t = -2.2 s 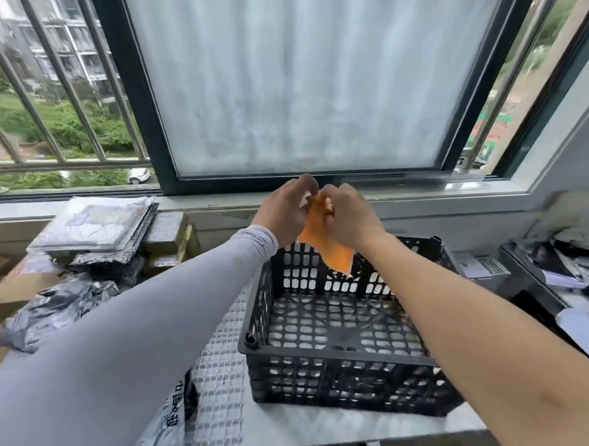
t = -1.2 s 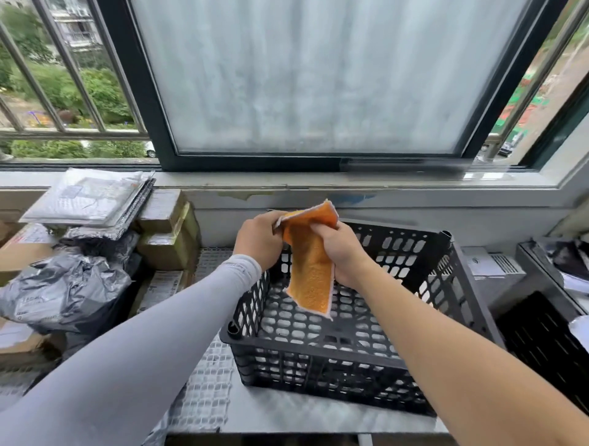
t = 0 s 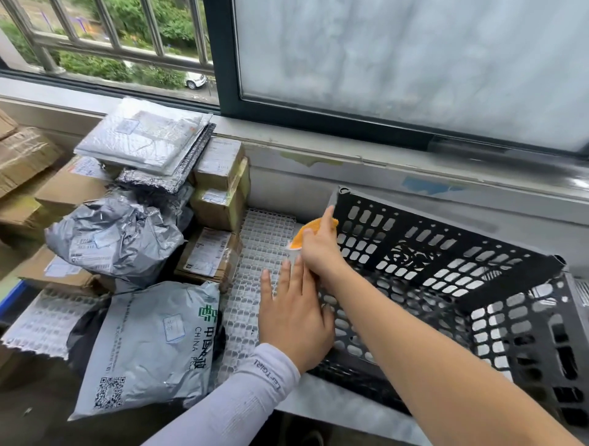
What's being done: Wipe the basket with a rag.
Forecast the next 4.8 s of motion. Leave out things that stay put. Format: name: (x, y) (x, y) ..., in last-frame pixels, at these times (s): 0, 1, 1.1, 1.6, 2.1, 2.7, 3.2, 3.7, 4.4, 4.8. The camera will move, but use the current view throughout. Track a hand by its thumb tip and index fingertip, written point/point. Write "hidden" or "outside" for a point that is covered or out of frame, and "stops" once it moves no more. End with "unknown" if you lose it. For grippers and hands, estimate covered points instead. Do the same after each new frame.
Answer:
orange rag: (310, 233) (316, 234) (319, 224) (335, 216) (331, 204) (316, 216) (310, 257) (310, 294) (322, 221) (335, 192)
left hand: (328, 296)/(306, 254) (334, 301)/(308, 256) (336, 300)/(308, 254) (335, 300)/(306, 250) (333, 302)/(306, 254) (334, 299)/(303, 250) (328, 284)/(288, 243) (310, 313)/(285, 258) (313, 304)/(296, 258) (319, 310)/(308, 259)
right hand: (313, 227)/(333, 205) (314, 240)/(334, 226) (307, 233)/(341, 211) (309, 229)/(322, 206) (321, 216)/(327, 190) (304, 231)/(300, 216) (302, 293)/(294, 252) (306, 336)/(294, 296) (311, 247)/(313, 220) (323, 205)/(336, 184)

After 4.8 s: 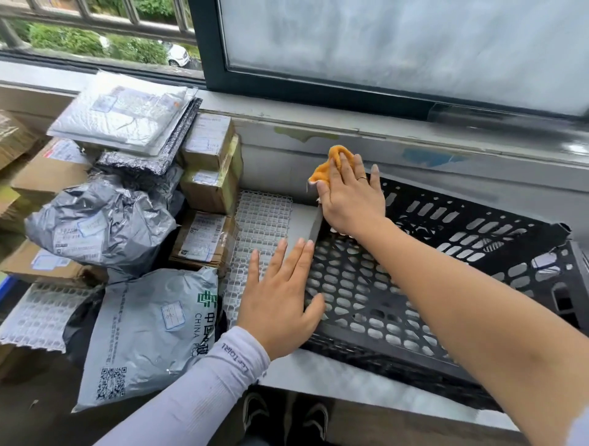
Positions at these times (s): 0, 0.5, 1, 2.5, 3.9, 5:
orange rag: (333, 166) (347, 165) (370, 175) (441, 194) (508, 221) (543, 232)
left hand: (322, 289)/(308, 237) (336, 290)/(311, 231) (356, 229)/(337, 188) (355, 228)/(338, 188) (451, 227)/(462, 179) (448, 231)/(462, 180)
right hand: (322, 181)/(334, 158) (343, 177)/(354, 152) (366, 188)/(382, 161) (416, 200)/(448, 176) (493, 232)/(535, 202) (536, 231)/outside

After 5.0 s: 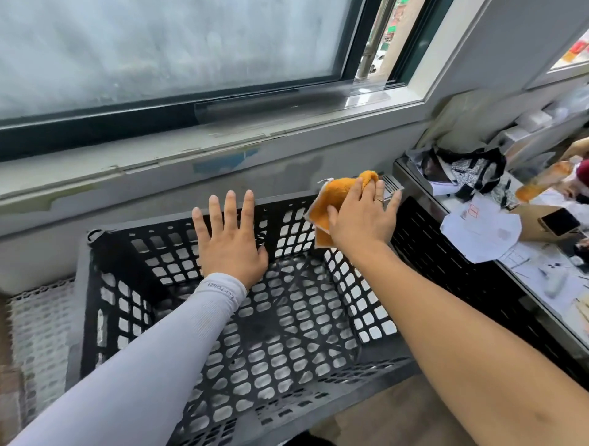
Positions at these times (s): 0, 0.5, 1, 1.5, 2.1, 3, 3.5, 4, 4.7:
orange rag: (337, 202) (347, 208) (373, 249) (354, 208) (376, 254) (362, 230) (366, 243) (399, 296) (407, 346)
left hand: (264, 241)/(246, 188) (263, 244)/(245, 188) (266, 245)/(247, 189) (262, 245)/(247, 191) (262, 248)/(247, 191) (263, 248)/(249, 192) (273, 250)/(250, 196) (356, 308)/(307, 267) (370, 348)/(315, 301)
right hand: (332, 205)/(365, 177) (360, 213)/(369, 187) (379, 270)/(397, 230) (349, 227)/(370, 190) (378, 274)/(398, 231) (363, 248)/(377, 202) (380, 256)/(374, 210) (412, 301)/(405, 261) (427, 359)/(412, 315)

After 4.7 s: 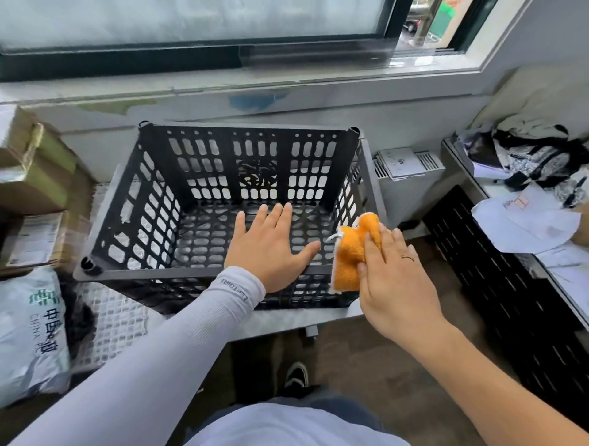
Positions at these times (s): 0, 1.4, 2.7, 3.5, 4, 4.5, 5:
orange rag: (354, 251) (280, 266) (331, 265) (232, 272) (156, 268) (148, 266) (164, 272)
left hand: (318, 240)/(287, 202) (228, 288)/(225, 251) (201, 301)/(193, 257) (146, 283)/(127, 241) (114, 279)/(110, 239) (115, 284)/(104, 235) (121, 285)/(107, 237)
right hand: (365, 259)/(370, 231) (262, 305)/(269, 258) (316, 310)/(331, 256) (229, 325)/(228, 267) (136, 324)/(129, 279) (118, 328)/(102, 275) (164, 327)/(155, 275)

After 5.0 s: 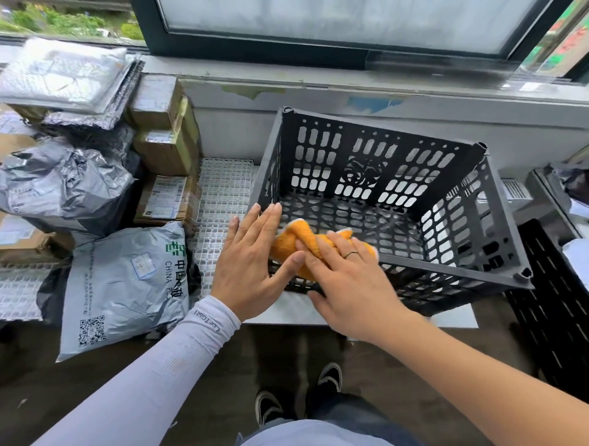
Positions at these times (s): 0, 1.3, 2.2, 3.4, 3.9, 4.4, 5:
orange rag: (315, 246) (269, 202) (276, 205) (272, 191) (291, 169) (285, 182) (285, 174)
left hand: (301, 249)/(276, 206) (280, 204)/(265, 183) (291, 180)/(276, 165) (284, 173)/(272, 160) stops
right hand: (311, 295)/(304, 247) (274, 163)/(242, 188) (272, 181)/(256, 200) (290, 145)/(267, 166) (288, 131)/(272, 152) (280, 165)/(278, 176) (268, 204)/(279, 164)

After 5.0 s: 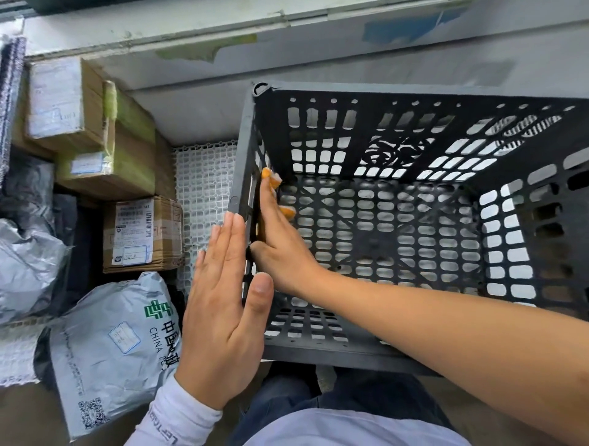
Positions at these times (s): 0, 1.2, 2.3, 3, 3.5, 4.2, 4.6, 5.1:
orange rag: (276, 195) (270, 213) (274, 193) (270, 173) (274, 167) (272, 166) (265, 159) (265, 168)
left hand: (261, 270)/(243, 218) (262, 267)/(246, 220) (260, 264)/(245, 218) (264, 265)/(246, 219) (284, 274)/(247, 220) (287, 274)/(246, 219) (273, 272)/(242, 215) (267, 272)/(237, 215)
right hand: (258, 246)/(265, 179) (280, 187)/(262, 196) (274, 176)/(263, 170) (258, 151)/(253, 172) (268, 159)/(252, 172) (259, 158)/(250, 165) (254, 170)/(248, 170) (250, 163)/(235, 187)

